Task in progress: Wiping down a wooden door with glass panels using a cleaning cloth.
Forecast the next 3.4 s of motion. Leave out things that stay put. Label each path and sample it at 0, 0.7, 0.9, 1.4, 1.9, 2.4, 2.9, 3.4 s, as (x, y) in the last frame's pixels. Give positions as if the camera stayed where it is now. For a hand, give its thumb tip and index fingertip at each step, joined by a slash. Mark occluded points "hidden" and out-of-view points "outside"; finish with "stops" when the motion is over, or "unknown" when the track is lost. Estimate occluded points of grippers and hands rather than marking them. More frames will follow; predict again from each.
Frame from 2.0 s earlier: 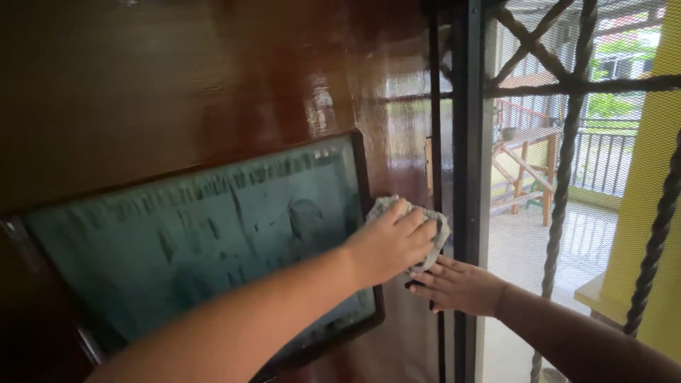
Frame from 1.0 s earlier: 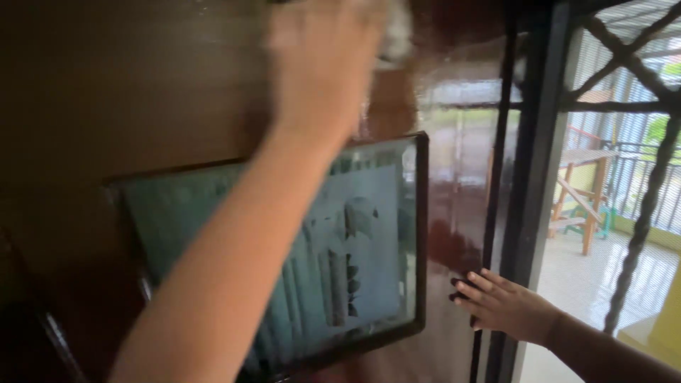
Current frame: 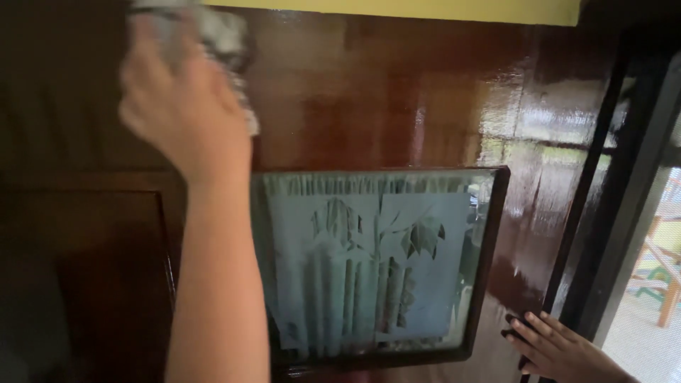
white checkered cleaning cloth: (208, 48) (348, 100) (151, 64) (344, 112) (71, 76) outside (110, 117) outside
left hand: (223, 38)/(211, 41) (330, 127)/(330, 114) (164, 80)/(132, 36) (326, 138)/(360, 114) (129, 100)/(76, 65) (20, 113)/outside (128, 147)/(106, 116) outside
right hand: (523, 374)/(510, 333) (512, 369)/(499, 336) (511, 369)/(496, 337) (499, 358)/(484, 331) (425, 274)/(426, 247) (200, 99)/(188, 55) (202, 75)/(206, 69) (193, 75)/(202, 60)

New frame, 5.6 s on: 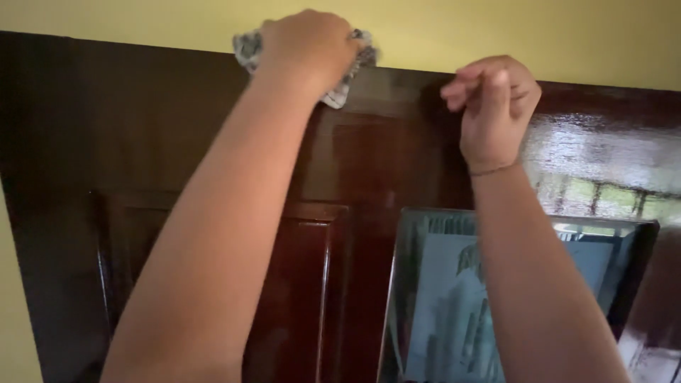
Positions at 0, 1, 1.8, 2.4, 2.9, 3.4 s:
white checkered cleaning cloth: (325, 62) (380, 115) (371, 194) (446, 189) (350, 195) (442, 186)
left hand: (369, 44)/(344, 67) outside/(369, 1) unknown
right hand: (479, 69)/(469, 64) (460, 123)/(510, 35) (341, 103)/(352, 59) (453, 70)/(467, 80) (343, 68)/(346, 59) (438, 57)/(445, 63)

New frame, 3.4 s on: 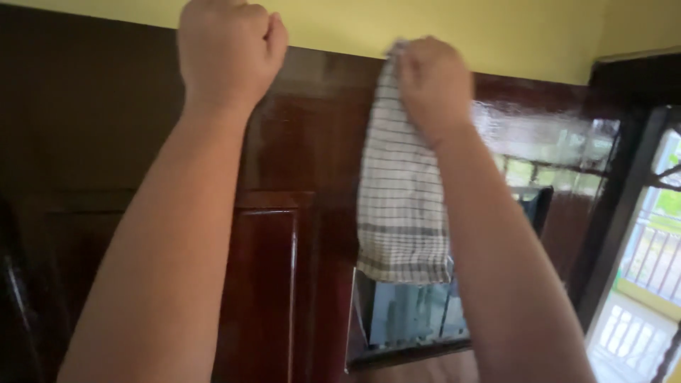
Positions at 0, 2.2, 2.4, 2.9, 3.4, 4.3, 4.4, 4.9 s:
white checkered cleaning cloth: (402, 176) (593, 166) (577, 180) (598, 149) (584, 116) (426, 139) (405, 115) (328, 114)
right hand: (398, 55)/(403, 61) (637, 90)/(641, 80) (619, 89)/(625, 84) (617, 107)/(611, 72) (591, 48)/(577, 36) (421, 21)/(421, 22) (393, 18)/(381, 16) outside

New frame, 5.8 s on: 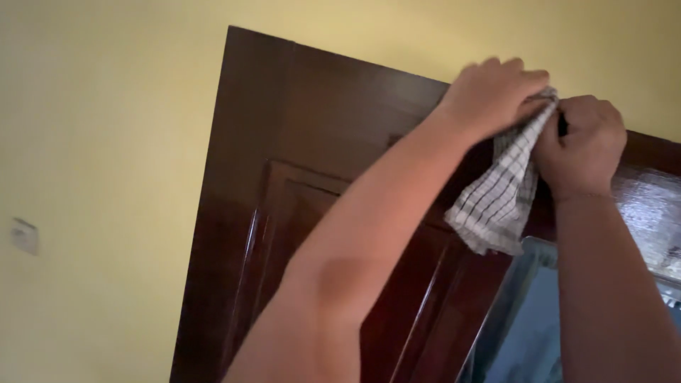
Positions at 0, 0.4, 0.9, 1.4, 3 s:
white checkered cleaning cloth: (505, 176) (364, 92) (370, 175) (319, 190) (402, 167)
left hand: (541, 101)/(540, 81) (370, 34)/(352, 18) (384, 173)/(369, 150) (334, 164)/(349, 131) (390, 118)/(406, 85)
right hand: (559, 124)/(559, 126) (533, 121)/(544, 118) (519, 151)/(531, 136) (484, 190)/(513, 152) (631, 287)/(649, 275)

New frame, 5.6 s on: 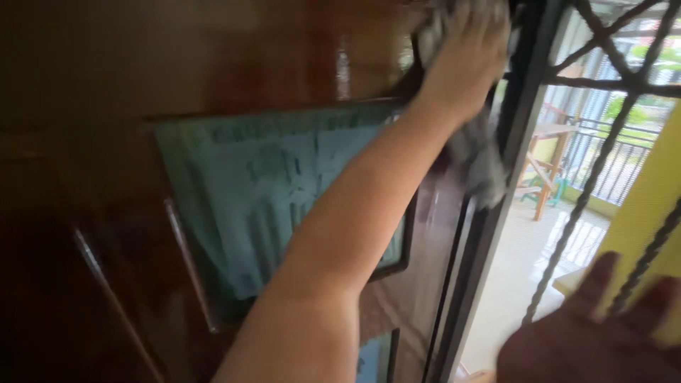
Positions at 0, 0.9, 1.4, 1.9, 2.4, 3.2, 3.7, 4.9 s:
white checkered cleaning cloth: (470, 117) (410, 274) (397, 207) (293, 210) (176, 339) outside outside outside
left hand: (487, 69)/(495, 57) (430, 248)/(444, 229) (402, 185)/(408, 157) (301, 189)/(310, 164) (204, 349)/(217, 323) outside outside outside
right hand: (675, 370)/outside (367, 310)/(410, 276) (361, 310)/(407, 279) (363, 319)/(404, 287) outside/(241, 337) (15, 198)/outside outside outside

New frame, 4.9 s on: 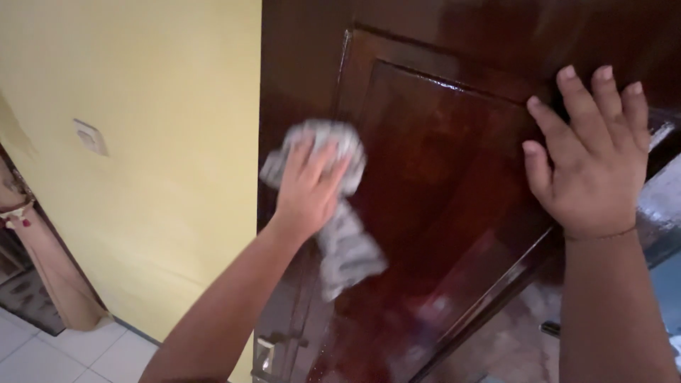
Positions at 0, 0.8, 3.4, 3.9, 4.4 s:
white checkered cleaning cloth: (330, 197) (359, 185) (442, 139) (555, 276) outside
left hand: (329, 175)/(347, 154) (372, 187)/(404, 164) (446, 88)/(474, 40) (580, 297)/(612, 287) outside

